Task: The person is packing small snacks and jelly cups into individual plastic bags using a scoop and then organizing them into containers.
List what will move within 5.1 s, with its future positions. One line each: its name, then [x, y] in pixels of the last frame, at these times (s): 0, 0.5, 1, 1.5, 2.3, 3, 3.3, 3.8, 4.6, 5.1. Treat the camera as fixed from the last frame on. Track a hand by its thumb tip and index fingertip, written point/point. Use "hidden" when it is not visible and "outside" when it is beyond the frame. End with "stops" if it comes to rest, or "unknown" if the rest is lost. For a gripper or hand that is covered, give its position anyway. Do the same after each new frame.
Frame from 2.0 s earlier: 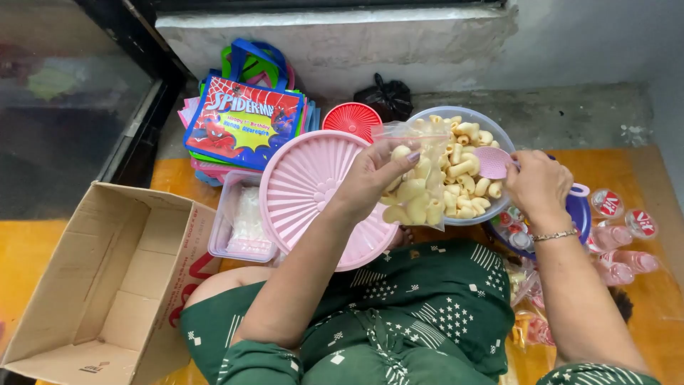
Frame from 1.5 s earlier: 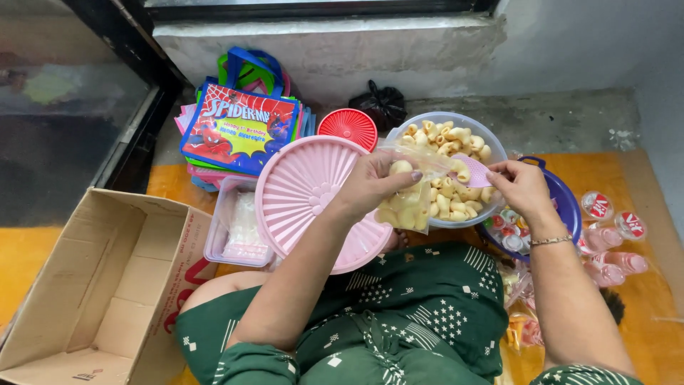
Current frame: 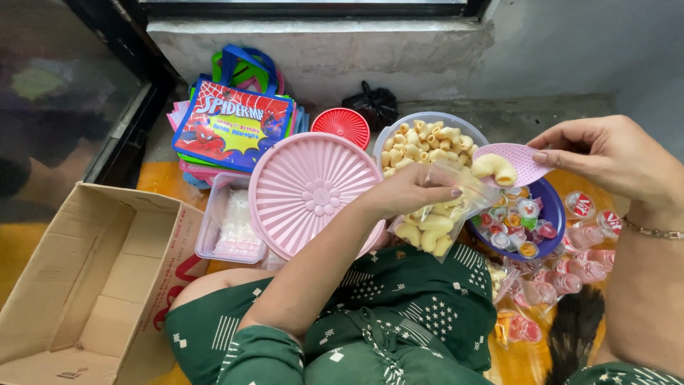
pink plastic scoop: [515, 165] [517, 180] [503, 186] [483, 187] [492, 168] [477, 183] [475, 190] [470, 209] [497, 208] [483, 215]
clear bag of macaroni-shaped snacks: [440, 214] [436, 231] [429, 244] [438, 236] [440, 228] [434, 235] [440, 235] [432, 229] [449, 222] [440, 247]
curved macaroni-shaped snack piece: [494, 168] [498, 185] [481, 192] [475, 198] [451, 187] hidden hidden hidden hidden hidden
left hand: [460, 193]/[464, 195] [469, 219]/[457, 219] [468, 228]/[468, 228] [466, 189]/[466, 207] [461, 192]/[466, 207] [454, 175]/[459, 192] [448, 178]/[472, 184] [451, 182]/[467, 185] [458, 215]/[470, 199] [458, 214]/[469, 220]
right hand: [538, 158]/[526, 151] [538, 173]/[530, 169] [518, 179]/[509, 174] [487, 184]/[489, 176] [463, 197]/[462, 184] [451, 194]/[458, 202] [459, 199]/[453, 189] [463, 216]/[453, 204] [474, 209]/[471, 203] [467, 217]/[469, 214]

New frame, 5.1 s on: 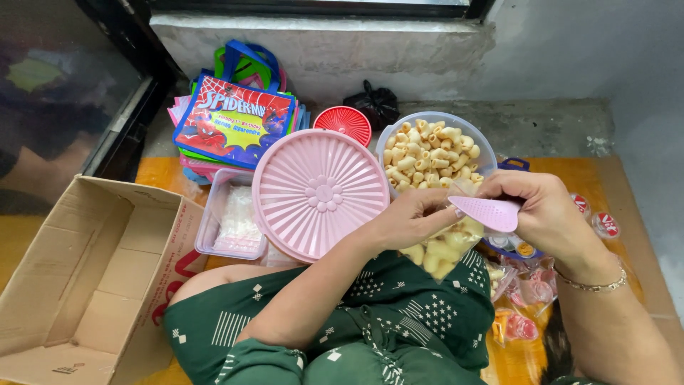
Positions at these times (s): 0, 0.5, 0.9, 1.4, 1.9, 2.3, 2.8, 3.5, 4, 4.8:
pink plastic scoop: [486, 213] [479, 232] [494, 223] [509, 221] [488, 230] [485, 226] [493, 236] [475, 238] stops
clear bag of macaroni-shaped snacks: [442, 244] [437, 243] [436, 225] [441, 234] [442, 240] [443, 236] [444, 234] [436, 236] [434, 242] [411, 245]
left hand: [462, 212]/[471, 218] [458, 223]/[456, 215] [440, 191]/[427, 202] [449, 205]/[442, 210] [452, 211]/[452, 217] [454, 214]/[455, 216] [453, 213]/[464, 211] [453, 215]/[452, 214] [453, 222]/[442, 227] [421, 216]/[408, 224]
right hand: [470, 215]/[472, 212] [470, 227]/[467, 221] [469, 227]/[472, 212] [485, 223]/[480, 215] [467, 230]/[471, 226] [470, 224]/[468, 218] [467, 233]/[473, 228] [466, 231]/[473, 232] [455, 238]/[470, 239] [452, 244]/[467, 246]

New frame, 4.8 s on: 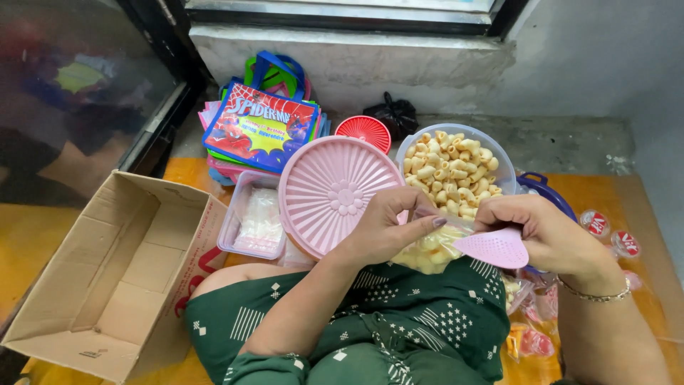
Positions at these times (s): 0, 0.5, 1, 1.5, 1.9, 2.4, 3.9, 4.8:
pink plastic scoop: [495, 247] [458, 314] [443, 220] [419, 237] [461, 234] [397, 268] [422, 254] [420, 248]
clear bag of macaroni-shaped snacks: [432, 247] [407, 302] [364, 288] [370, 275] [380, 269] [357, 287] [376, 276] [378, 268]
left hand: [443, 220]/[430, 227] [421, 279]/[416, 280] [363, 262]/[351, 272] [354, 250]/[348, 255] [363, 255]/[357, 263] [373, 267]/[371, 262] [391, 290]/[383, 277] [389, 281]/[388, 268]
right hand: [472, 248]/[488, 251] [455, 280]/[451, 289] [413, 245]/[394, 228] [375, 240]/[388, 247] [405, 246]/[415, 252] [383, 267]/[383, 260] [390, 254]/[392, 253] [400, 253]/[390, 227]

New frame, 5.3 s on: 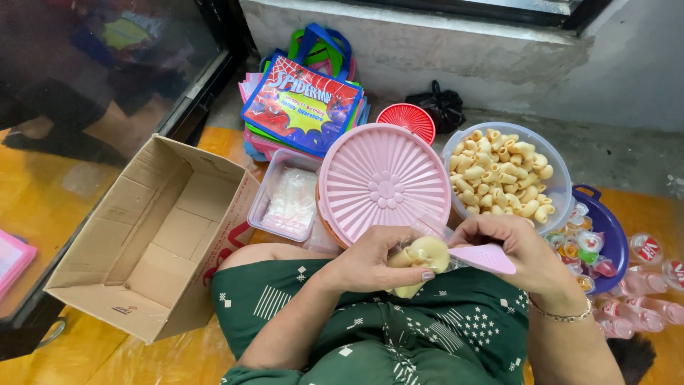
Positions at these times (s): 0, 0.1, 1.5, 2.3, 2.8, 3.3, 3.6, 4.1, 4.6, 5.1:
pink plastic scoop: [484, 258] [484, 260] [442, 174] [588, 194] [574, 185] [463, 185] [461, 200] [454, 209] [425, 249] [488, 253]
clear bag of macaroni-shaped snacks: [420, 261] [418, 260] [328, 226] [349, 223] [327, 207] [348, 214] [350, 219] [355, 212] [353, 202] [353, 202]
round pink ribbed lid: [385, 189] [385, 189] [384, 192] [519, 186] [502, 180] [505, 174] [519, 169] [509, 171] stops
left hand: [431, 275]/[438, 257] [427, 271]/[426, 259] [335, 214]/[325, 210] [357, 221]/[352, 203] [326, 194]/[309, 198] [348, 205]/[302, 190] [353, 211]/[299, 184] [352, 201]/[295, 182] [310, 216]/[319, 210] [358, 230]/[317, 201]
right hand: [454, 264]/[447, 251] [454, 258]/[457, 259] [438, 182]/[444, 175] [577, 209]/[581, 213] [559, 192]/[574, 200] [475, 203]/[487, 175] [482, 213]/[474, 195] [475, 221]/[475, 205] [425, 255]/[427, 230] [476, 244]/[477, 232]

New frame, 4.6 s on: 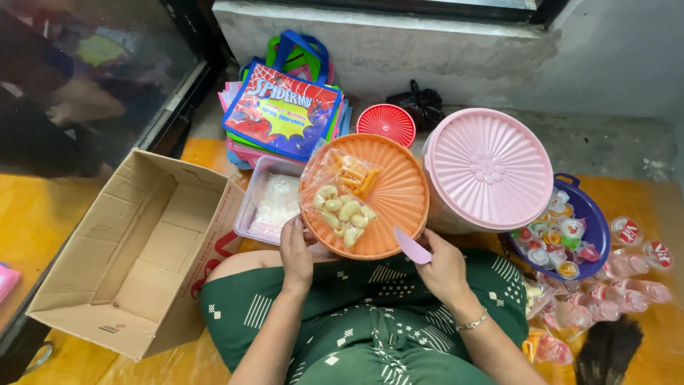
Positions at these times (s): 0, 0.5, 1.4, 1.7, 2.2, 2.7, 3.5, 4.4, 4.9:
pink plastic scoop: [413, 246] [473, 245] [558, 226] [543, 263] [643, 311] [508, 276] [483, 278] stops
left hand: [296, 221]/[305, 214] [342, 231]/[299, 204] [493, 218]/[464, 183] [491, 227]/[483, 224] [380, 224]/[372, 196] [256, 224]/[255, 214] [290, 208]/[280, 202] [340, 251]/[319, 219] [315, 237]/[308, 248]
right hand: [413, 252]/[413, 226] [461, 238]/[462, 226] [537, 223]/[549, 220] [514, 265]/[515, 272] [610, 308]/[616, 309] [506, 285]/[507, 282] [492, 291]/[493, 289] stops

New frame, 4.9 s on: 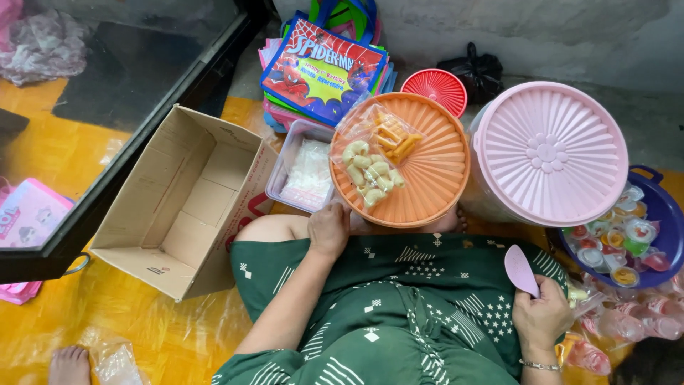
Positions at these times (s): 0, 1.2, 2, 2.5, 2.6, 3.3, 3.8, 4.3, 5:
pink plastic scoop: [522, 271] [524, 270] [542, 283] [516, 279] [511, 278] [492, 287] [494, 294] [517, 266] [478, 275]
empty clear zip bag: hidden [442, 249] [478, 285] [480, 282] [484, 292] [468, 284] [455, 278] [471, 261] [496, 255]
left hand: [347, 207]/[339, 217] [418, 228]/[422, 221] [497, 320]/[483, 262] [476, 271]/[470, 275] [481, 275]/[479, 275] [482, 293]/[463, 272] [491, 279]/[463, 248] [450, 266]/[447, 266] [495, 269]/[496, 227]
right hand: [529, 286]/[531, 284] [469, 286]/[453, 280] [497, 273]/[511, 267] [507, 283]/[522, 274] [508, 286]/[527, 278] [467, 277]/[487, 272] [478, 295]/[471, 268] [503, 268]/[492, 267] [488, 289]/[484, 245]

